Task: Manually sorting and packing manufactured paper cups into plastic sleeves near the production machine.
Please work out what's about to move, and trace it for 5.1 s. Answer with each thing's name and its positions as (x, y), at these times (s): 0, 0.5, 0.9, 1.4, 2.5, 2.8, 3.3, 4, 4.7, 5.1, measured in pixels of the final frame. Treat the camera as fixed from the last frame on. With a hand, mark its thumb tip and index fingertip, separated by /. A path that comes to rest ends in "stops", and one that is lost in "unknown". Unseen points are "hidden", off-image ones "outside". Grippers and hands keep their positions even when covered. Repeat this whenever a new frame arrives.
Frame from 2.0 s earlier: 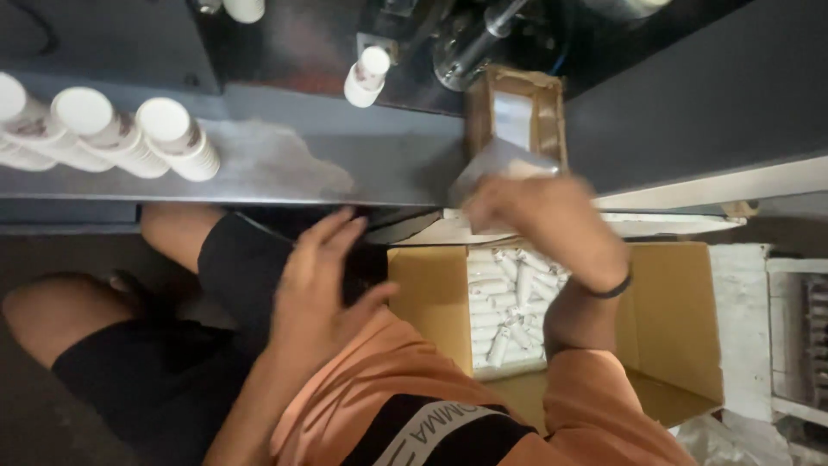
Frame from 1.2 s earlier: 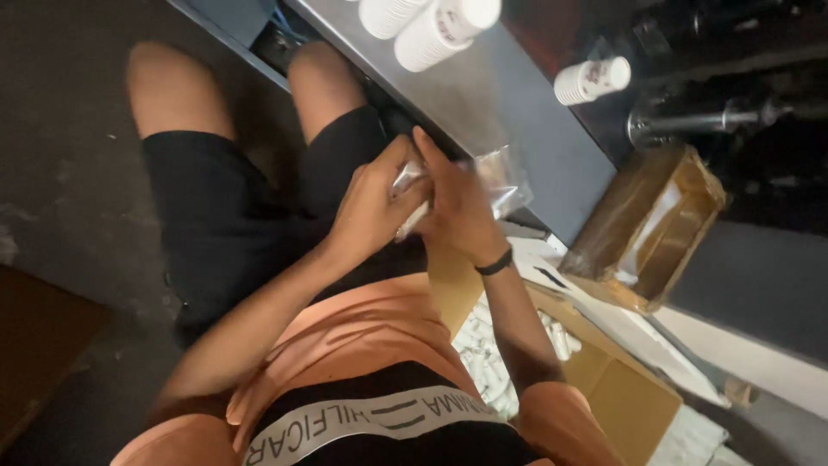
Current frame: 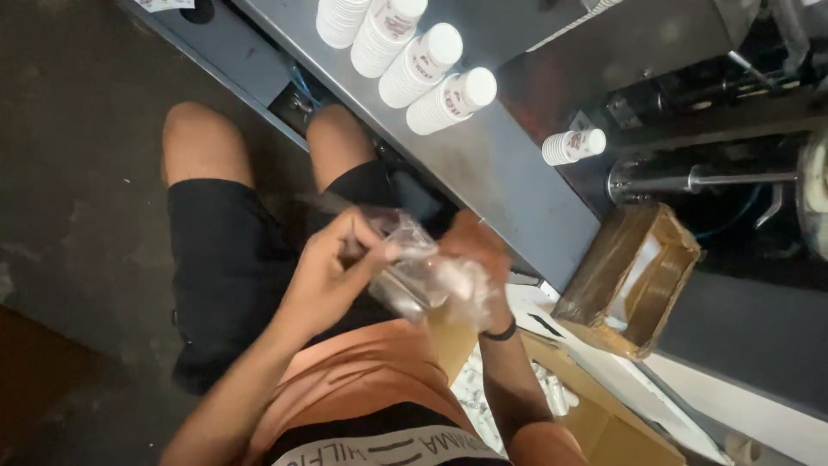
bunch of clear plastic sleeves: (455, 285) (397, 260) (515, 113) (374, 336) (430, 262) (407, 290) (421, 324) (442, 195) (356, 290) (473, 223)
stack of white paper cups: (450, 101) (450, 101) (489, 70) (449, 250) hidden hidden hidden hidden hidden hidden
stack of white paper cups: (419, 66) (419, 66) (419, 66) (419, 66) (419, 66) (419, 66) (419, 66) (419, 66) (418, 196) (386, 213)
clear plastic sleeve: (392, 239) (360, 191) outside (457, 254) hidden hidden hidden hidden hidden hidden
clear plastic sleeve: hidden hidden hidden hidden hidden hidden (385, 233) (399, 129) (418, 193) (389, 198)
left hand: (394, 257)/(383, 261) (391, 228)/(385, 228) (449, 128)/(487, 105) (411, 258)/(399, 218) (414, 266)/(427, 256) (382, 257)/(383, 265) (377, 288)/(344, 286) (378, 177)/(375, 163) (365, 185)/(363, 162) (387, 229)/(397, 188)
right hand: (415, 261)/(412, 243) (418, 252)/(401, 230) (518, 107)/(527, 68) (371, 309)/(355, 301) (406, 273)/(414, 210) (406, 299)/(397, 255) (384, 295)/(388, 289) (459, 162)/(454, 142) (357, 256)/(339, 245) (449, 224)/(430, 192)

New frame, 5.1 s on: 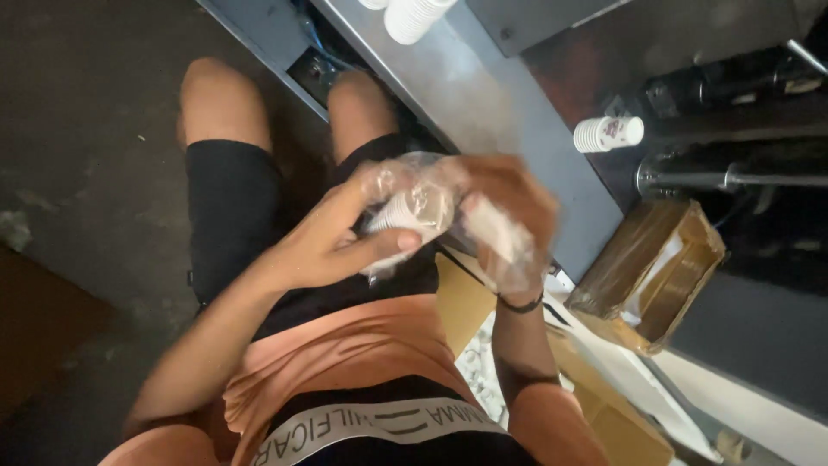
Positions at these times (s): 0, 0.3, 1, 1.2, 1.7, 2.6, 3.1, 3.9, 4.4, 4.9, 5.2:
bunch of clear plastic sleeves: (498, 236) (479, 228) (439, 270) (419, 284) (476, 308) (483, 43) (345, 333) outside (729, 309) (601, 275) (543, 259)
stack of white paper cups: (408, 223) (376, 252) hidden hidden hidden hidden hidden hidden hidden hidden hidden
stack of white paper cups: (417, 17) (417, 17) hidden hidden hidden (434, 13) (452, 231) (273, 184) hidden hidden hidden
clear plastic sleeve: (411, 207) (376, 252) hidden hidden hidden hidden hidden hidden hidden hidden hidden
clear plastic sleeve: hidden hidden hidden hidden (353, 210) (439, 39) (455, 231) (283, 189) hidden hidden hidden
left hand: (410, 240)/(421, 197) (364, 230)/(369, 217) (433, 266)/(437, 263) (369, 247)/(359, 256) (410, 293)/(377, 298) (407, 79)/(436, 42) (395, 236)/(390, 199) (312, 154)/(345, 153) (475, 137)/(427, 66) (454, 81)/outside (453, 172)/(436, 40)
right hand: (473, 236)/(453, 200) (432, 228)/(452, 176) (416, 286)/(429, 228) (408, 295)/(414, 244) (405, 303)/(393, 288) (471, 45)/outside (339, 283)/(347, 265) outside outside outside (487, 268)/(512, 231)

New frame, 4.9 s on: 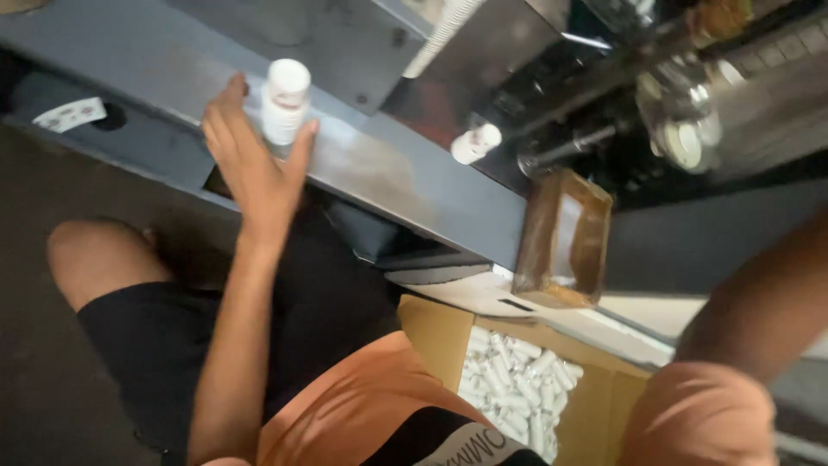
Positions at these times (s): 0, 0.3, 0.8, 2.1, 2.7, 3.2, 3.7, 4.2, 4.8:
bunch of clear plastic sleeves: (494, 244) (448, 250) (424, 132) (472, 149) (380, 170) (468, 129) (408, 108) (440, 188) (439, 137)
short stack of paper cups: (476, 144) (476, 144) (476, 144) (476, 144) (476, 144) (476, 144) (416, 105) (430, 180) (432, 142)
long stack of paper cups: hidden (345, 207) (351, 125) (305, 136) stops
stack of white paper cups: hidden hidden hidden (357, 163) (344, 166) (340, 157) stops
left hand: (317, 129)/(236, 78) (305, 183)/(266, 95) (345, 160)/(302, 139) (374, 179)/(334, 158) (366, 183)/(334, 159) (382, 187)/(349, 175) (401, 207)/(392, 201) (404, 211)/(384, 170) (405, 212)/(386, 171)
right hand: (719, 160)/(754, 148) (405, 274)/(415, 235) (367, 128)/(375, 91) (422, 151)/(447, 128) (341, 176)/(365, 130) (430, 125)/(467, 102) (419, 108)/(415, 68) (405, 197)/(420, 165) (427, 143)/(448, 112)

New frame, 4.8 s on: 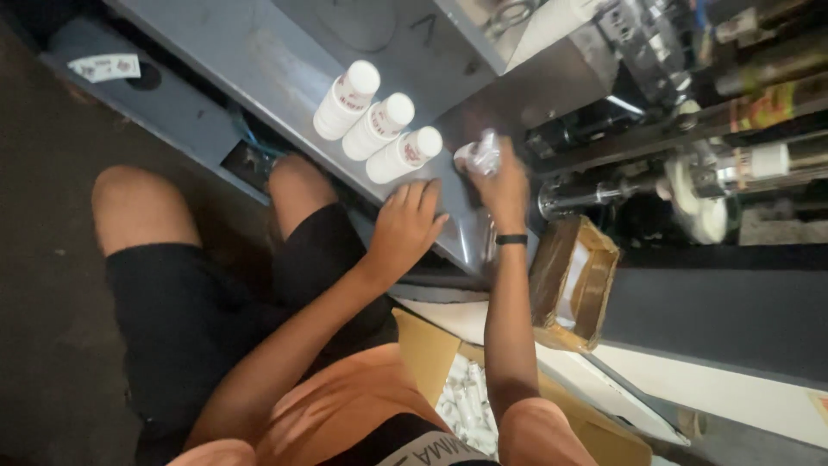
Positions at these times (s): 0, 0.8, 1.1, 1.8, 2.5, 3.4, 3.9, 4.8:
bunch of clear plastic sleeves: (485, 155) (661, 44) (614, 58) (595, 202) (500, 224) (508, 243) (547, 248) (529, 194)
short stack of paper cups: (471, 158) (630, 32) hidden hidden hidden hidden hidden hidden
long stack of paper cups: (550, 28) (550, 28) (560, 56) (513, 171) (503, 174) (486, 207) (547, 206) (510, 167)
left hand: (446, 222)/(438, 180) (451, 222)/(444, 202) (445, 219)/(439, 200) (439, 208)/(416, 181) (438, 208)/(415, 182) (456, 236)/(443, 210) (459, 233)/(443, 209) (451, 231)/(440, 217)
right hand: (473, 160)/(498, 133) (598, 47)/outside (558, 72)/(608, 31) (548, 182)/(597, 127) (461, 208)/(493, 159) (473, 224)/(501, 184) (503, 226)/(536, 187) (497, 190)/(532, 168)

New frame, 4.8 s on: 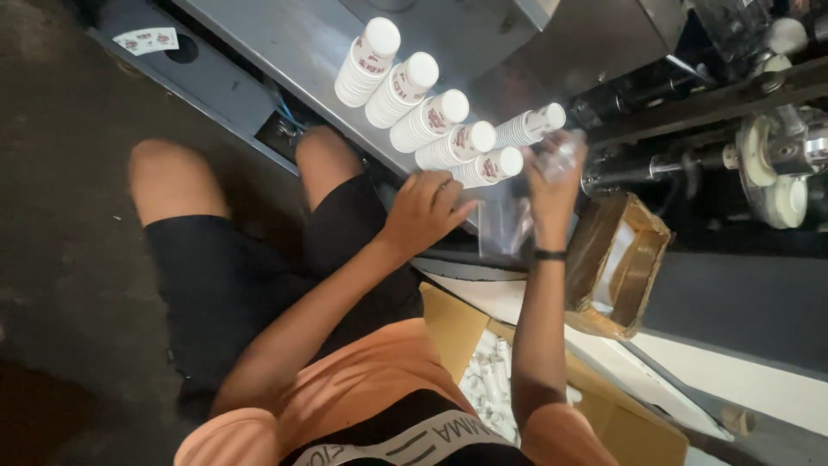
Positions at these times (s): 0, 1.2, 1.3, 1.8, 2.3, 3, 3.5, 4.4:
bunch of clear plastic sleeves: (554, 162) (463, 300) (451, 324) (462, 259) (479, 252) (458, 272) (439, 266) (448, 333)
stack of white paper cups: (488, 167) (488, 167) (488, 167) (488, 167) (489, 191) (407, 274) hidden hidden
clear plastic sleeve: hidden (377, 225) (398, 253) (418, 186) (487, 192) (409, 272) hidden hidden
left hand: (468, 199)/(457, 183) (406, 263)/(392, 265) (411, 240)/(404, 245) (441, 229)/(438, 220) (445, 231)/(466, 213) (435, 248)/(446, 230) (417, 255)/(437, 246) (405, 296)/(377, 302)
right hand: (519, 157)/(559, 133) (419, 281)/(432, 267) (427, 291)/(430, 272) (457, 245)/(453, 234) (481, 252)/(474, 232) (440, 262)/(439, 237) (426, 283)/(430, 223) (403, 309)/(399, 305)

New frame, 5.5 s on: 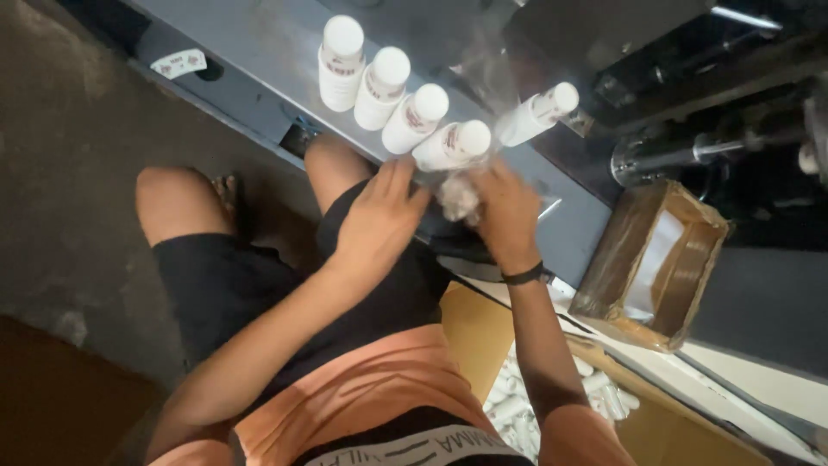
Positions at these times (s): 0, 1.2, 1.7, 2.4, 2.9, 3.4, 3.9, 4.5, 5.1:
bunch of clear plastic sleeves: (458, 197) (476, 173) (407, 298) (413, 276) (470, 236) (418, 277) (452, 253) (440, 283) (453, 130)
stack of white paper cups: (453, 145) (445, 133) (434, 212) (402, 295) (323, 247) hidden hidden hidden hidden
clear plastic sleeve: (489, 104) (454, 93) (438, 211) (396, 287) (323, 247) hidden hidden hidden hidden
clear plastic sleeve: hidden hidden hidden hidden hidden hidden (221, 228) (363, 259) (412, 167)
left hand: (410, 207)/(418, 186) (408, 164)/(417, 146) (387, 233)/(390, 211) (383, 267)/(386, 215) (317, 244)/(321, 239) (410, 276)/(411, 269) (186, 237)/(209, 245) (357, 254)/(347, 253) (401, 164)/(410, 138)
right hand: (479, 185)/(468, 165) (490, 148)/(480, 136) (408, 265)/(397, 263) (384, 267)/(387, 244) (439, 235)/(448, 185) (404, 294)/(402, 241) (435, 265)/(432, 238) (386, 302)/(386, 284) (469, 130)/(445, 95)

